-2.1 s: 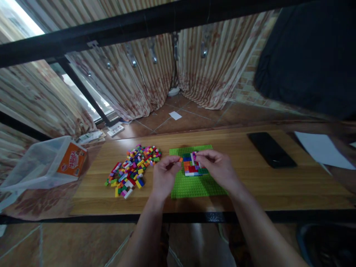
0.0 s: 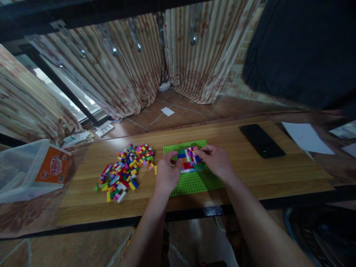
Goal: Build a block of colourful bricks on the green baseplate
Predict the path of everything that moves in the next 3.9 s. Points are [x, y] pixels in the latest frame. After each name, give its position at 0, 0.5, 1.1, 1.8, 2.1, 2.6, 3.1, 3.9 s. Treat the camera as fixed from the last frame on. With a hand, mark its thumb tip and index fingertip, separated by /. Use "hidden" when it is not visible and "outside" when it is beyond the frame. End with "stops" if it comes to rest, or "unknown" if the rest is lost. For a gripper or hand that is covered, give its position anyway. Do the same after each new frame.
left hand: [180, 160]/[179, 154] [180, 161]/[180, 155] [149, 161]/[153, 155] [142, 178]/[150, 174] [141, 168]/[147, 156] [144, 164]/[147, 157] [146, 161]/[150, 159] [163, 155]/[168, 153]
right hand: [195, 150]/[198, 155] [195, 151]/[197, 154] [202, 147]/[203, 152] [199, 149]/[200, 152] [197, 149]/[198, 153] [197, 150]/[198, 153] [198, 150]/[198, 152] [199, 146]/[199, 149]

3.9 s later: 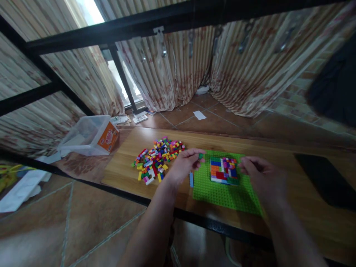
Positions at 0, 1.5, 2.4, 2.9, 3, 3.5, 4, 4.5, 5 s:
small green brick: [201, 156] hidden [168, 150] [196, 156] [197, 156] [197, 156] [191, 157] [142, 146] [128, 146]
left hand: [201, 155]/[206, 154] [129, 147]/[130, 146] [169, 152]/[169, 149] [198, 159]/[196, 154] [198, 159]/[196, 154] [197, 159]/[194, 152] [192, 161]/[188, 154] [145, 148]/[145, 146] [130, 147]/[131, 148]
right hand: [242, 159]/[240, 161] [169, 162]/[172, 164] [183, 153]/[182, 152] [198, 155]/[199, 153] [199, 155]/[200, 154] [198, 155]/[199, 154] [191, 157]/[194, 156] [179, 163]/[179, 162] [163, 168]/[161, 167]

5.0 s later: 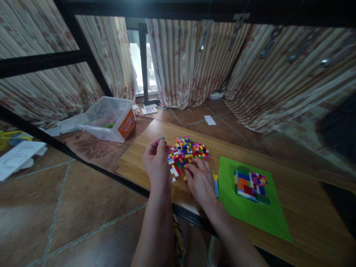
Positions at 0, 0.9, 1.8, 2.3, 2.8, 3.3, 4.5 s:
small green brick: [163, 139] [166, 141] [216, 156] [219, 157] [220, 159] [228, 159] hidden
second small green brick: hidden hidden [219, 155] [223, 156] [223, 158] [231, 159] hidden
left hand: [166, 140]/[164, 142] [170, 141]/[166, 144] [220, 159]/[218, 153] [224, 160]/[220, 155] [225, 160]/[219, 158] [231, 162]/[226, 159] [233, 176]/[234, 177]
right hand: [187, 169]/[183, 167] [187, 164]/[184, 163] [221, 159]/[218, 157] [224, 159]/[222, 159] [224, 160]/[221, 162] [234, 158]/[225, 161] [266, 181]/[265, 185]

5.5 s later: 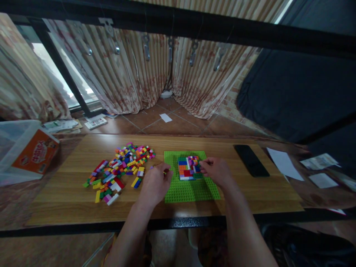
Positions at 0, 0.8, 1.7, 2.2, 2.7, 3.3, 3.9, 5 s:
small yellow brick: hidden hidden [152, 177] [152, 177] [150, 179] [164, 165] [195, 165] hidden
left hand: [170, 172]/[171, 172] [168, 173]/[172, 175] [141, 156]/[143, 154] [109, 155]/[109, 154] [108, 157]/[108, 155] [119, 156]/[117, 154] [132, 154]/[130, 153] [143, 155]/[140, 154]
right hand: [200, 163]/[199, 167] [197, 163]/[199, 165] [208, 148]/[205, 154] [156, 179]/[154, 183] [150, 181]/[152, 182] [166, 164]/[163, 163] [197, 165]/[195, 164] [193, 167]/[191, 169]

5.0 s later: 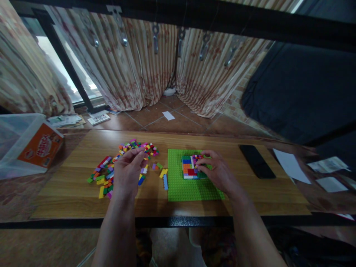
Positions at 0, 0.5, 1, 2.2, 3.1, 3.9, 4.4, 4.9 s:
left hand: [148, 152]/[145, 151] [148, 153]/[144, 151] [147, 153]/[143, 151] [145, 153]/[141, 151] [121, 153]/[118, 150] [119, 154]/[117, 152] [113, 154]/[112, 153] [106, 155]/[105, 154]
right hand: [198, 166]/[195, 167] [200, 164]/[199, 164] [202, 159]/[203, 156] [206, 153]/[203, 160] [194, 155]/[192, 155] [161, 176]/[159, 171] [151, 173]/[146, 169] [148, 172]/[141, 171]

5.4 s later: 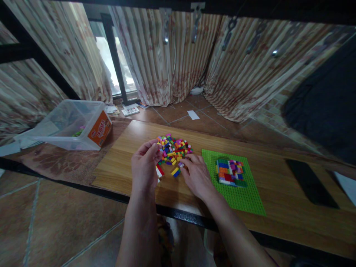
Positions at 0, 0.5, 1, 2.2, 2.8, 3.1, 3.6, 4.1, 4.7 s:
small lilac brick: [181, 165] hidden hidden [236, 161] [231, 162] [231, 162] hidden hidden hidden
left hand: [163, 144]/[159, 142] [163, 144]/[159, 142] [163, 144]/[159, 142] [169, 144]/[167, 142] [177, 146]/[174, 143] stops
right hand: [182, 166]/[177, 163] [181, 164]/[180, 164] [181, 163]/[179, 164] [241, 161]/[235, 159] [238, 168]/[228, 168] [237, 168]/[228, 171] [241, 166]/[236, 162] [240, 172]/[238, 171] [235, 175]/[231, 172]

